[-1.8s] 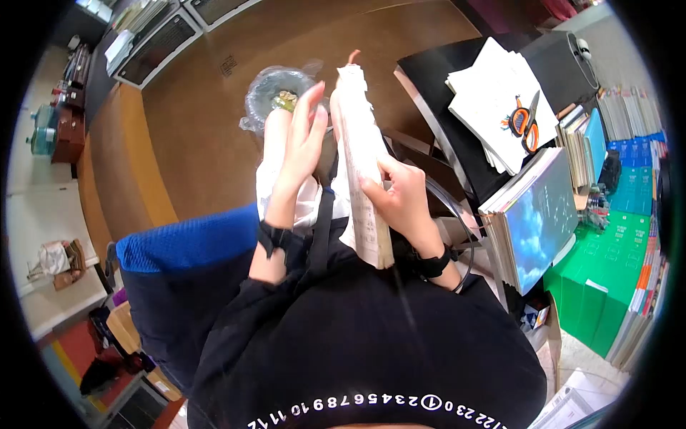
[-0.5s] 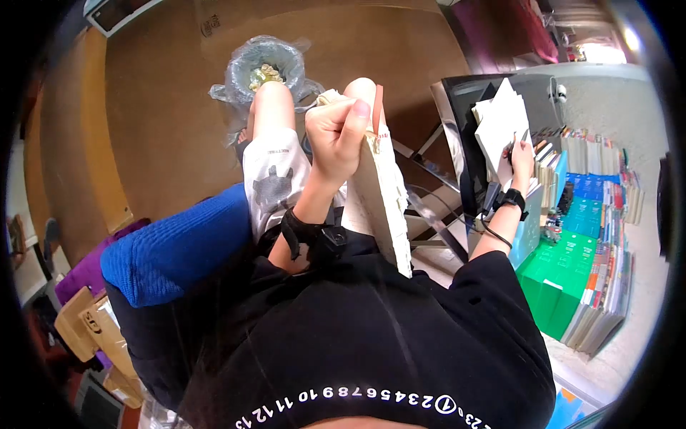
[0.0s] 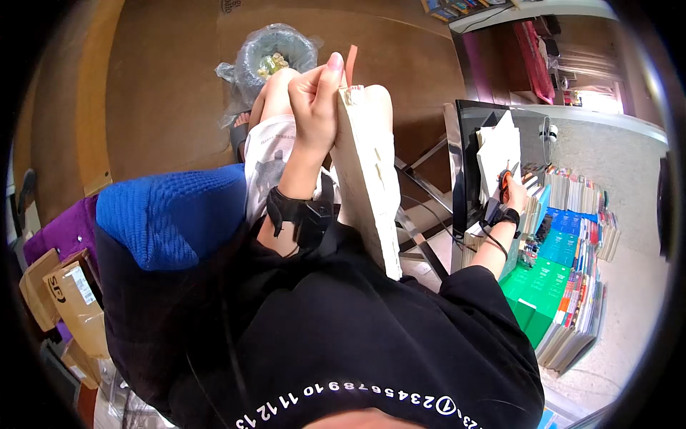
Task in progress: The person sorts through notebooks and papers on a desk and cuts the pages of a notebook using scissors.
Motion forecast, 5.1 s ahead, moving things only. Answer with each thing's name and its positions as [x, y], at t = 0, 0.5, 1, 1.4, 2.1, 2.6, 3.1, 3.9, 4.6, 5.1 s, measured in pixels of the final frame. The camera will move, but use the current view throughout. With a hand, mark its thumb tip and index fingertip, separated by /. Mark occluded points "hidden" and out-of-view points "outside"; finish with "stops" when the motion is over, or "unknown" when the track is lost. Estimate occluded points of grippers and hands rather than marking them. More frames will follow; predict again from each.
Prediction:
coverless handwritten notebook: [368, 177] [343, 174] [321, 125] [309, 62] [317, 39] stops
orange and black scissors: [506, 180] [539, 176] [381, 101] [346, 74] [357, 55] [357, 52] [357, 51] [354, 53] stops
left hand: [328, 58]/[343, 92] [284, 53]/[310, 59] [255, 32]/[270, 33] outside/[274, 0] outside outside stops
right hand: [507, 174]/[507, 187] [543, 168]/[540, 170] [380, 120]/[377, 113] [348, 79]/[346, 73] [365, 56]/[364, 51] [365, 49]/[359, 47] [365, 48]/[360, 46] [361, 50]/[359, 48] stops

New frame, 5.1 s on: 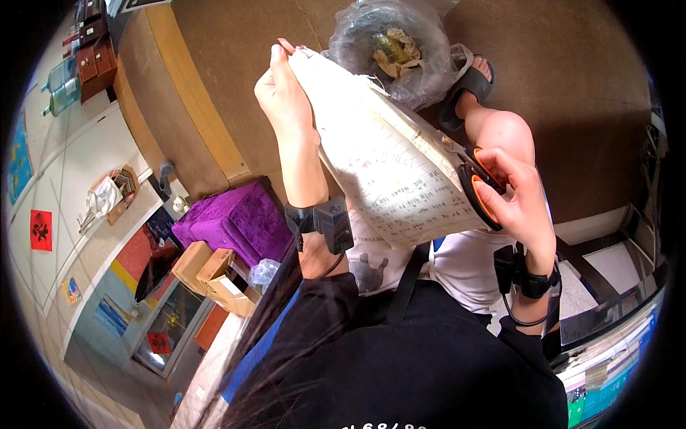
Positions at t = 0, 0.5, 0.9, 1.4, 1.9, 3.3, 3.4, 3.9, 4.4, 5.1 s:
coverless handwritten notebook: [386, 157] [388, 153] [383, 155] [387, 152] [388, 149] [389, 149] [389, 148] [390, 145] stops
orange and black scissors: [466, 168] [459, 155] [455, 154] [452, 148] [452, 148] [460, 156] [460, 156] [459, 153] [455, 145] [451, 141]
small white paper scrap: hidden hidden hidden hidden hidden [384, 86] [385, 86] [386, 86] [381, 74] outside
left hand: [274, 48]/[304, 50] [281, 44]/[311, 50] [273, 49]/[299, 54] [278, 47]/[304, 53] [281, 44]/[308, 50] [285, 47]/[308, 53] [285, 47]/[308, 53] [289, 44]/[312, 52] [283, 43]/[315, 54] [284, 43]/[319, 54]
right hand: [474, 185]/[479, 163] [453, 195]/[475, 151] [451, 198]/[472, 159] [446, 184]/[465, 152] [449, 177]/[466, 152] [457, 177]/[477, 161] [455, 176]/[475, 160] [462, 167]/[477, 156] [445, 174]/[471, 151] [441, 165]/[468, 147]

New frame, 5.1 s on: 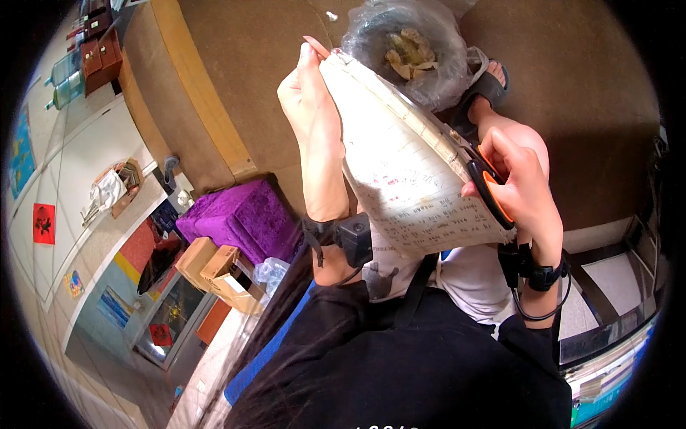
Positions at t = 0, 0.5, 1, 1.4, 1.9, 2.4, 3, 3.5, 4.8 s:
coverless handwritten notebook: [407, 161] [409, 160] [409, 163] [408, 168] [406, 169] [405, 172] [408, 175] stops
orange and black scissors: [472, 161] [462, 150] [465, 154] [461, 153] [461, 155] [458, 156] [464, 160] stops
left hand: [299, 47]/[337, 60] [305, 47]/[338, 62] [306, 51]/[338, 66] [305, 55]/[343, 70] [302, 61]/[342, 81] [302, 62]/[341, 80] [303, 63]/[344, 84] stops
right hand: [460, 185]/[488, 168] [453, 188]/[484, 160] [453, 185]/[483, 166] [451, 192]/[481, 167] [447, 195]/[481, 162] [447, 188]/[479, 164] [448, 197]/[484, 168] stops

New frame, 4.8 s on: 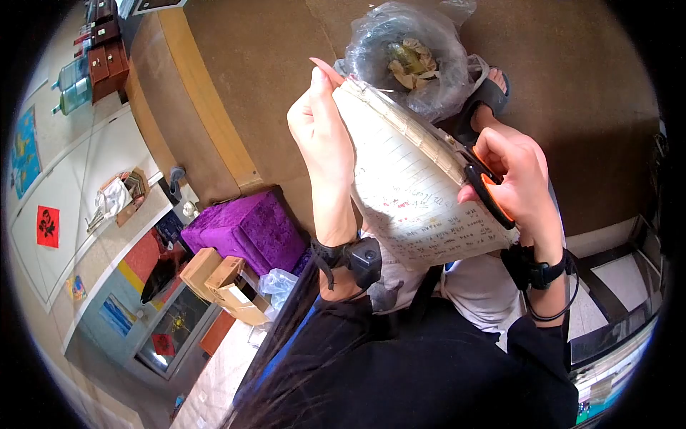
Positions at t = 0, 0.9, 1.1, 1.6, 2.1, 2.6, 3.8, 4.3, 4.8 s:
coverless handwritten notebook: [413, 178] [408, 217] [395, 300] [350, 422] [373, 422] [378, 423] [390, 426] outside outside
orange and black scissors: [468, 161] [536, 159] [571, 208] [592, 383] [589, 385] [574, 377] [571, 399] stops
left hand: [311, 70]/[350, 87] [261, 110]/[306, 118] [206, 205]/[269, 239] [236, 399]/[291, 412] [294, 422]/[331, 417] [336, 420]/[362, 428] outside outside outside
right hand: [454, 195]/[490, 170] [514, 191]/[528, 165] [551, 236]/[563, 211] [570, 389]/[586, 381] [568, 387]/[592, 380] [558, 384]/[585, 377] outside outside outside

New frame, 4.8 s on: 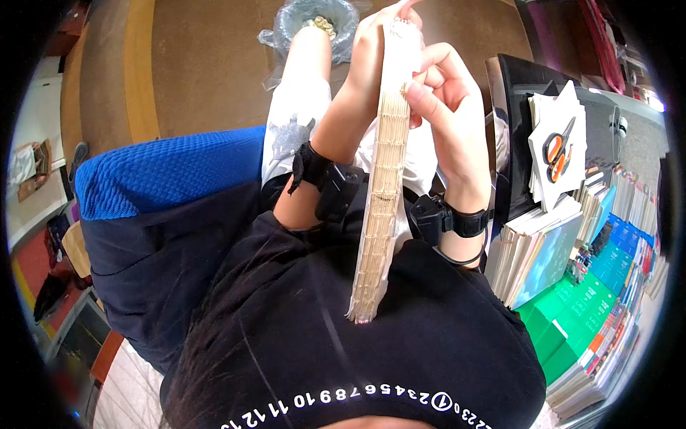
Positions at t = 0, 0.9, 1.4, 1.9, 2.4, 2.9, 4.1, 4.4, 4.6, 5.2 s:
coverless handwritten notebook: [386, 174] [401, 36] outside outside [219, 16] [227, 56] outside [449, 22] [454, 47] [377, 71]
left hand: [370, 24]/[429, 21] outside outside outside [212, 21]/[207, 28] [207, 57]/[205, 68] outside [363, 13]/outside [344, 39]/[338, 27] [296, 65]/[275, 31]
right hand: [400, 89]/[416, 69] [439, 99]/[462, 70] outside outside outside outside outside [560, 43]/[552, 29] [553, 74]/[549, 61] [443, 93]/[450, 87]

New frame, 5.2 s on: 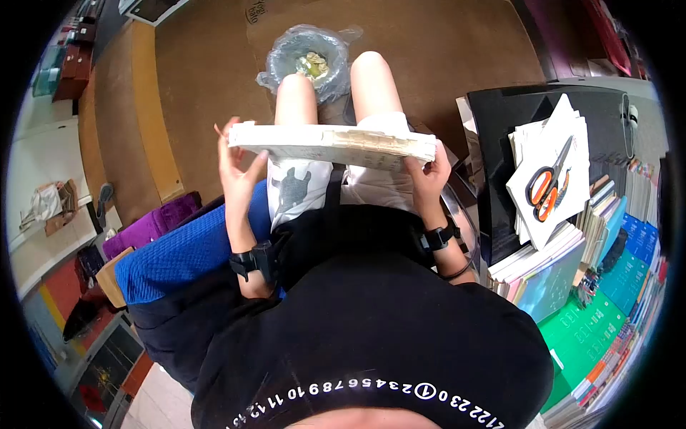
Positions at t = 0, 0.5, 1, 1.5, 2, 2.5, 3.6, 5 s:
coverless handwritten notebook: [334, 146] [334, 135] [333, 137] [335, 149] [334, 171] [302, 166] [321, 165] [276, 178]
orange and black scissors: [550, 184] [550, 184] [550, 184] [550, 184] [550, 184] [550, 184] [549, 177] [443, 126]
left hand: [264, 151]/[239, 122] [320, 134]/[311, 109] [328, 143]/[306, 132] [335, 157]/[304, 150] [310, 186]/[288, 172] [290, 168]/[263, 145] [313, 169]/[285, 161] [272, 176]/[244, 174]
right hand: [404, 155]/[414, 144] [387, 162]/[400, 149] [418, 145]/[434, 118] [409, 147]/[414, 128] [402, 170]/[413, 159] [378, 184]/[391, 172] [543, 172]/[552, 188] [432, 161]/[427, 130]

